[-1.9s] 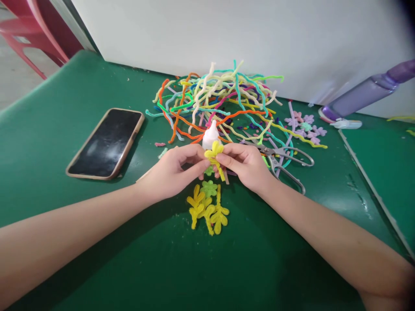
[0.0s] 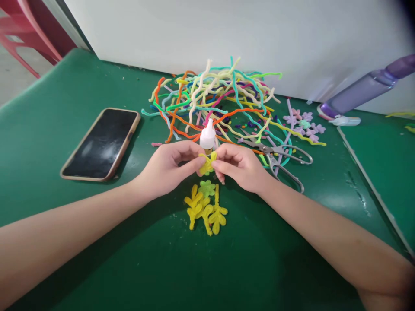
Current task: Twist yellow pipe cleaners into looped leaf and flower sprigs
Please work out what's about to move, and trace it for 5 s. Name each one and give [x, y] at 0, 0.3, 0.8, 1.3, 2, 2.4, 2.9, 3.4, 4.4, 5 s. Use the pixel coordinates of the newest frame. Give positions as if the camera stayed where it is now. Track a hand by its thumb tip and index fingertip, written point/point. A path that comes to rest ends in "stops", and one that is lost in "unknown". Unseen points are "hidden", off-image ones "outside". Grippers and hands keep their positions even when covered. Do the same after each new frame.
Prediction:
left hand: [208, 160]/[207, 162] [207, 163]/[207, 164] [203, 154]/[201, 155] [208, 173]/[212, 150] [205, 166]/[208, 152] [204, 164]/[206, 153] [204, 165]/[205, 145] [204, 164]/[203, 148] [201, 162]/[204, 159] [201, 162]/[206, 153]
right hand: [212, 164]/[218, 169] [211, 167]/[215, 172] [210, 163]/[210, 156] [213, 164]/[209, 161] [212, 165]/[209, 163] [213, 165]/[209, 163] [214, 162]/[211, 160] [216, 160]/[214, 156] [210, 166]/[208, 162] [211, 164]/[210, 161]

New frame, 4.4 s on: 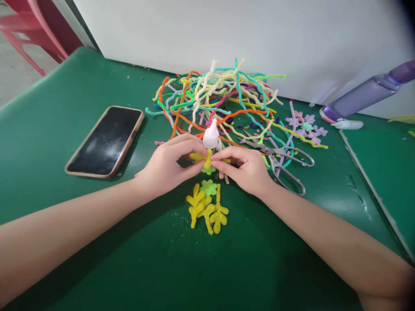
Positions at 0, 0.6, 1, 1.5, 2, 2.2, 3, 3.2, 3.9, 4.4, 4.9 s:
left hand: [204, 161]/[207, 159] [204, 162]/[209, 153] [207, 158]/[205, 158] [207, 160]/[205, 158] [207, 167]/[207, 166] [208, 168]/[208, 167] [211, 162]/[207, 161] [209, 161]/[207, 162] [212, 165]/[209, 165] [208, 166]/[207, 165] [209, 162]/[206, 160]

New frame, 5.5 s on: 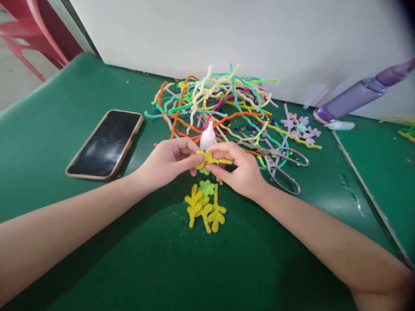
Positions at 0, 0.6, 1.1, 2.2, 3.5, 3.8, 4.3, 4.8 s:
yellow pipe cleaner leaf sprig: [207, 159] [207, 160] [209, 158] [210, 157] [206, 158] [214, 153] stops
left hand: [205, 159]/[202, 160] [206, 162]/[203, 160] [207, 157]/[204, 165] [204, 162]/[201, 144] [207, 161]/[207, 158] [205, 155]/[204, 154] [209, 170]/[208, 170] [207, 166]/[209, 164]
right hand: [209, 169]/[208, 153] [210, 165]/[208, 159] [212, 162]/[213, 156] [220, 156]/[212, 156] [208, 169]/[210, 167] [214, 160]/[213, 158] [212, 170]/[210, 166] [211, 166]/[211, 165]

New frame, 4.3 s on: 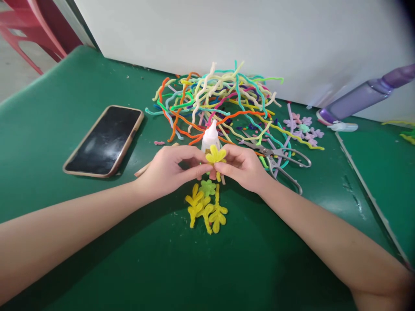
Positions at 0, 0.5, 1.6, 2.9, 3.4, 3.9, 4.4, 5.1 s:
yellow pipe cleaner leaf sprig: [216, 159] [218, 156] [215, 154] [212, 156] [209, 161] [212, 152] stops
left hand: [211, 170]/[211, 170] [210, 166]/[212, 164] [212, 166]/[210, 166] [214, 170]/[212, 171] [212, 173]/[211, 173] [211, 163]/[208, 165] [207, 152]/[206, 164] [210, 158]/[205, 167]
right hand: [214, 170]/[213, 166] [214, 166]/[214, 165] [216, 162]/[215, 162] [214, 163]/[216, 164] [210, 171]/[212, 167] [212, 169]/[213, 154] [213, 163]/[214, 161] [212, 166]/[213, 165]

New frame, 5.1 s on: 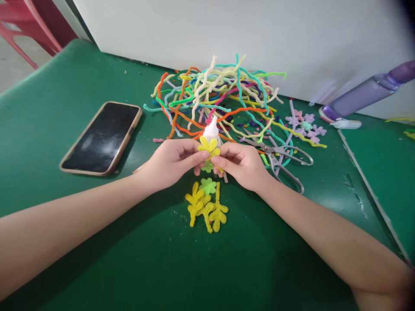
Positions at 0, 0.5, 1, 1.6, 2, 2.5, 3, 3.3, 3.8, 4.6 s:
yellow pipe cleaner leaf sprig: [210, 150] [205, 154] [201, 151] [196, 151] [194, 148] [202, 159] [207, 173] [202, 182] [199, 188] [199, 188]
left hand: [210, 155]/[205, 165] [213, 159]/[208, 167] [208, 151]/[199, 164] [207, 153]/[202, 166] [201, 146]/[198, 162] [208, 161]/[200, 177] [213, 175]/[213, 174] [215, 175]/[211, 179] [231, 289]/[232, 218] [219, 251]/[220, 214]
right hand: [212, 164]/[213, 163] [211, 164]/[214, 167] [215, 157]/[214, 157] [214, 161]/[215, 160] [228, 141]/[222, 152] [225, 145]/[220, 152] [223, 150]/[219, 147] [223, 151]/[219, 147] [223, 151]/[218, 147] [218, 154]/[214, 150]

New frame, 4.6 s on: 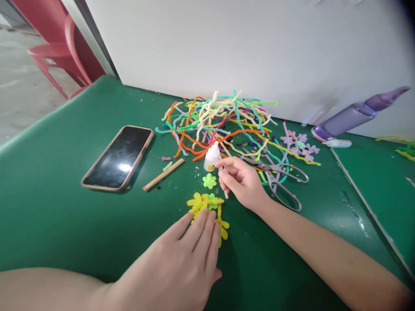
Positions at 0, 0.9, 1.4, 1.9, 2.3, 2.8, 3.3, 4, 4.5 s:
left hand: [221, 266]/[221, 229] [223, 261]/[239, 207] [195, 290]/[218, 229] [228, 299]/[243, 226] [227, 308]/[267, 253] outside/[261, 258] [235, 302]/[269, 261] [228, 310]/[251, 262] [235, 296]/[261, 263]
right hand: [220, 173]/[216, 169] [231, 161]/[223, 160] [229, 161]/[221, 161] [240, 154]/[232, 157] [238, 154]/[231, 156] [234, 155]/[227, 158] [232, 156]/[225, 159] [231, 158]/[222, 161] [230, 159]/[221, 162]

